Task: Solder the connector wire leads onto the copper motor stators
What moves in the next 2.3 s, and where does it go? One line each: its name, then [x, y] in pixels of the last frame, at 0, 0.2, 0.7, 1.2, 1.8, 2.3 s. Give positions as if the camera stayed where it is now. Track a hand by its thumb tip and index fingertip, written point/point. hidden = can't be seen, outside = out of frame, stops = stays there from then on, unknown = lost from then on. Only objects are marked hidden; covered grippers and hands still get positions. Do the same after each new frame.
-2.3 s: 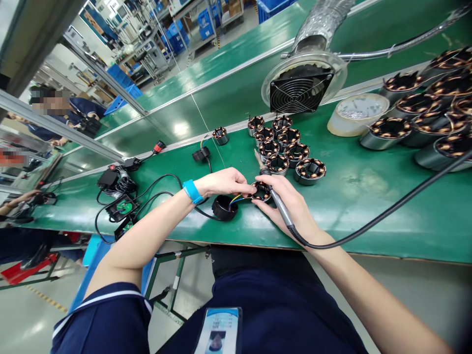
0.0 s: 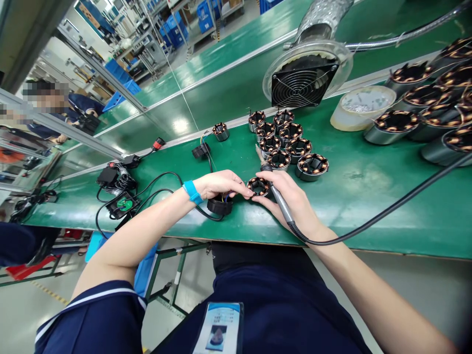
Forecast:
left hand: [257, 197]/[248, 200] [250, 192]/[239, 200] [251, 192]/[242, 199] [244, 193]/[234, 194] [245, 187]/[236, 188] [244, 182]/[239, 190]

